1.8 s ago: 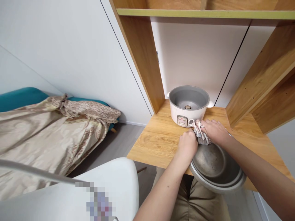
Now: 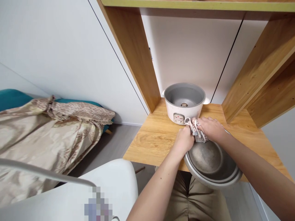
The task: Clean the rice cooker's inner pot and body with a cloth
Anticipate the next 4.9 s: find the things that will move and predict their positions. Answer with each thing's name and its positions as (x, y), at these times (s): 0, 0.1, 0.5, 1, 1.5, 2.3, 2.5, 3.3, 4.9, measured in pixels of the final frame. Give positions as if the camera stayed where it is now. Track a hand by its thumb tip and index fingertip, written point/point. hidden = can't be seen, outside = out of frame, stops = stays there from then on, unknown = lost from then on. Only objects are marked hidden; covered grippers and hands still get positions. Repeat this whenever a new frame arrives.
left hand: (190, 133)/(193, 129) (191, 133)/(193, 129) (190, 133)/(193, 129) (192, 133)/(192, 129) (190, 133)/(193, 128) (190, 134)/(192, 131) (190, 134)/(192, 130) (193, 132)/(196, 129) (196, 131)/(198, 127)
right hand: (197, 126)/(197, 123) (198, 125)/(200, 122) (198, 126)/(198, 122) (200, 124)/(202, 121) (198, 127)/(200, 123) (202, 126)/(202, 118) (202, 125)/(203, 120) (202, 126)/(203, 122) (200, 125)/(201, 123)

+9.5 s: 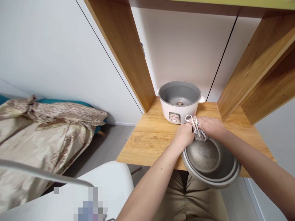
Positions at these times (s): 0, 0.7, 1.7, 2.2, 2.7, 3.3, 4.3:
right hand: (197, 126)/(199, 123) (199, 125)/(202, 123) (200, 125)/(203, 123) (198, 125)/(197, 119) (199, 123)/(201, 124) (200, 124)/(205, 123) (202, 124)/(205, 123)

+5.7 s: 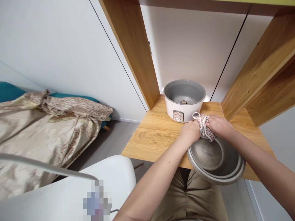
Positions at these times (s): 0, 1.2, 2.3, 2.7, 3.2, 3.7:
right hand: (205, 123)/(207, 122) (204, 122)/(205, 121) (202, 121)/(201, 120) (201, 117)/(202, 122) stops

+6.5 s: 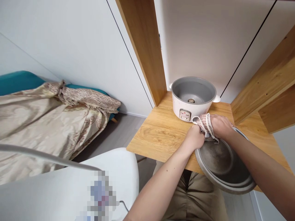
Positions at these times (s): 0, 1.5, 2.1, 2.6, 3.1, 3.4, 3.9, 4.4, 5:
gray metal inner pot: (225, 161) (223, 161) (223, 160) (224, 160) (224, 159) (224, 159) (224, 158) (223, 157) (231, 147)
patterned cloth: (207, 127) (205, 127) (205, 127) (206, 127) (203, 128) (205, 127) (204, 127) (210, 124) (224, 118)
right hand: (206, 124)/(206, 123) (206, 125)/(205, 124) (205, 125)/(204, 124) (205, 125)/(206, 125) (203, 126)/(202, 124) (205, 124)/(205, 124) (203, 125)/(204, 124) (211, 120)/(214, 122) (227, 116)/(232, 115)

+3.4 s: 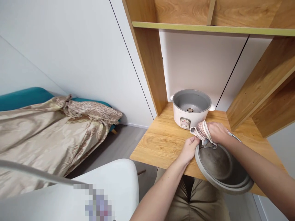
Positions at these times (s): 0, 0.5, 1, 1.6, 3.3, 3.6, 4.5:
gray metal inner pot: (223, 163) (223, 162) (223, 161) (227, 149) (210, 144) (214, 147) (208, 161)
patterned cloth: (204, 133) (203, 133) (209, 131) (220, 124) (247, 132) (228, 131) (211, 148)
left hand: (203, 137)/(204, 142) (203, 137)/(203, 143) (202, 137)/(199, 145) (207, 134)/(202, 140) (197, 129)/(203, 126) (196, 130)/(202, 127) (202, 125)/(202, 125)
right hand: (204, 131)/(205, 131) (202, 132)/(203, 131) (210, 127)/(212, 129) (222, 122)/(226, 121) (252, 117)/(248, 113) (227, 118)/(224, 112) (214, 144)/(204, 126)

